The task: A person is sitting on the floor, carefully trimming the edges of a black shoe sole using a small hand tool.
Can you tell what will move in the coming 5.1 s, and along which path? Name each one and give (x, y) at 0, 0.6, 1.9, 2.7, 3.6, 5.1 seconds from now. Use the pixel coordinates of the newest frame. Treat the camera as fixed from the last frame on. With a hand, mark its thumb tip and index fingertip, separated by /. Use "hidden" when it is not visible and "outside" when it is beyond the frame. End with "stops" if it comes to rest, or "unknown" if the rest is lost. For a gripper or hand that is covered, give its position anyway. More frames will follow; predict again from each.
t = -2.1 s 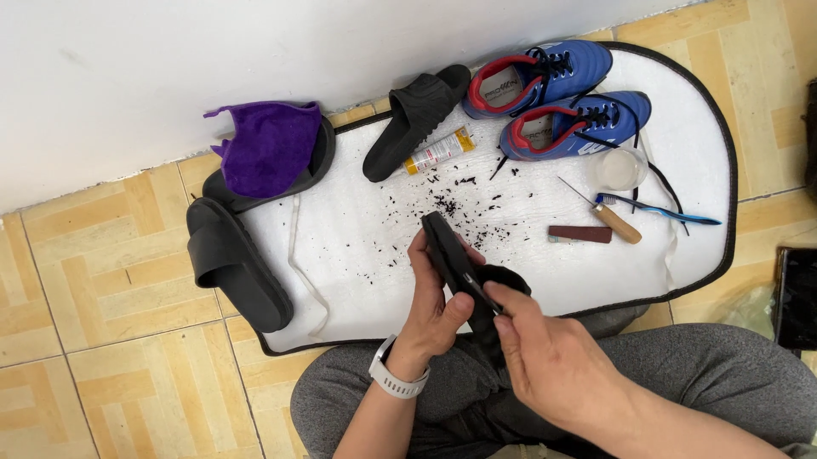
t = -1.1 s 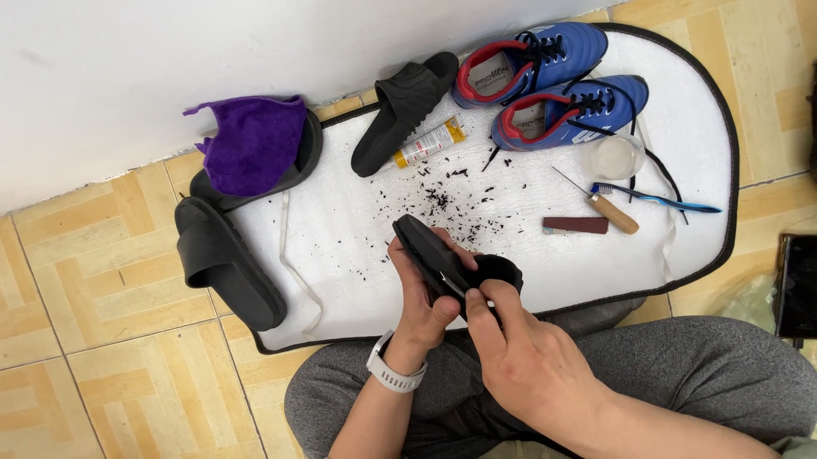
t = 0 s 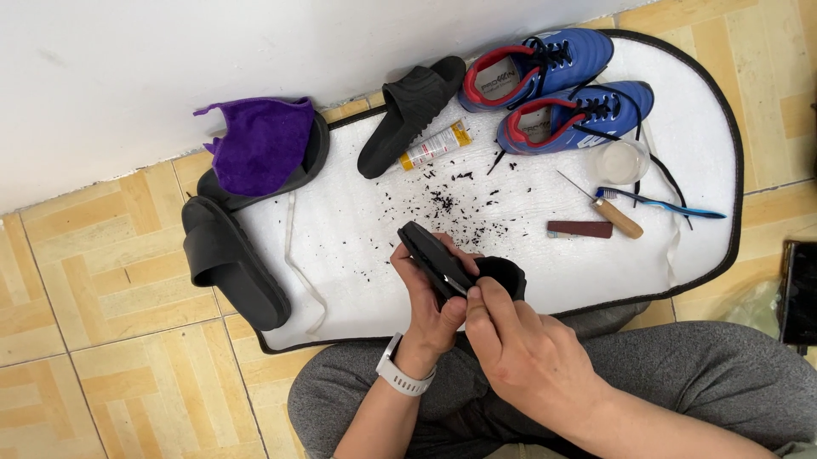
carving tool with pale wooden handle: (460, 288) (454, 291) (457, 287) (465, 284) (458, 287) (529, 352)
left hand: (458, 303)/(429, 246) (443, 298)/(421, 240) (453, 303)/(422, 245) (466, 302)/(435, 244) (398, 259)/(428, 217) (417, 277)/(423, 234)
right hand: (481, 311)/(480, 295) (486, 318)/(473, 294) (489, 313)/(477, 292) (484, 316)/(476, 291) (481, 315)/(474, 291) (478, 303)/(476, 321)

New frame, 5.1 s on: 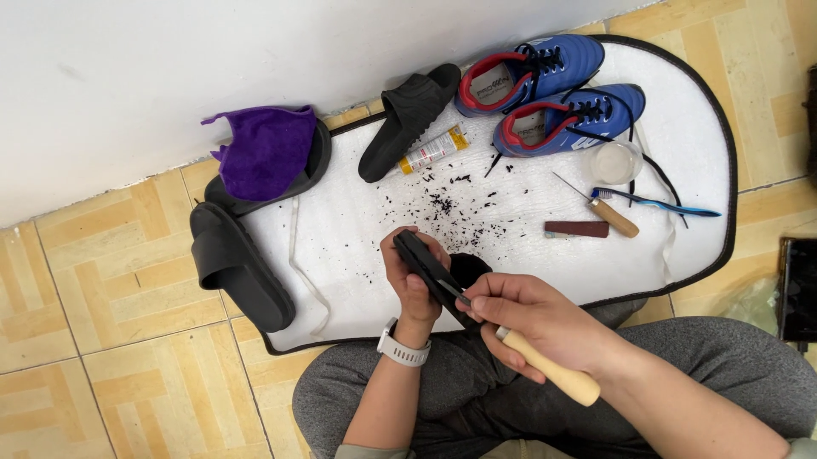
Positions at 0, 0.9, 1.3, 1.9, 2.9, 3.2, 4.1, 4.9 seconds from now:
carving tool with pale wooden handle: (521, 347) (445, 287) (516, 355) (444, 282) (442, 288) (442, 286) (510, 348) (462, 260)
left hand: (412, 276)/(418, 235) (409, 275)/(422, 244) (413, 287)/(413, 242) (405, 270)/(414, 240) (391, 271)/(403, 236) (395, 271)/(407, 236) (415, 281)/(422, 243) (425, 247)/(435, 239)
right hand: (471, 301)/(469, 318) (458, 312)/(457, 293) (470, 309)/(469, 326) (460, 306)/(456, 286) (458, 312)/(458, 298) (467, 306)/(459, 290) (461, 302)/(462, 319) (474, 277)/(479, 278)

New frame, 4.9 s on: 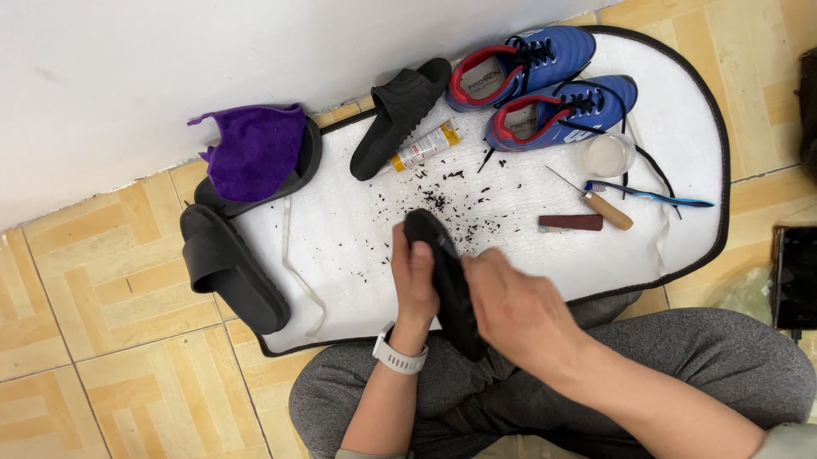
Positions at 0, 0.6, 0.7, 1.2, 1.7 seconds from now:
black slide sandal: (451, 286) (455, 307) (452, 309) (454, 318) (453, 323)
carving tool with pale wooden handle: (456, 258) (465, 259) (469, 260) (508, 241) (510, 227)
left hand: (419, 245)/(429, 236) (430, 233)/(447, 236) (431, 235)/(452, 233) (454, 237)/(451, 234) (458, 246)/(470, 246)
right hand: (469, 274)/(473, 275) (491, 275)/(493, 286) (500, 273)/(499, 284) (522, 229)/(523, 248) (568, 225)/(541, 229)

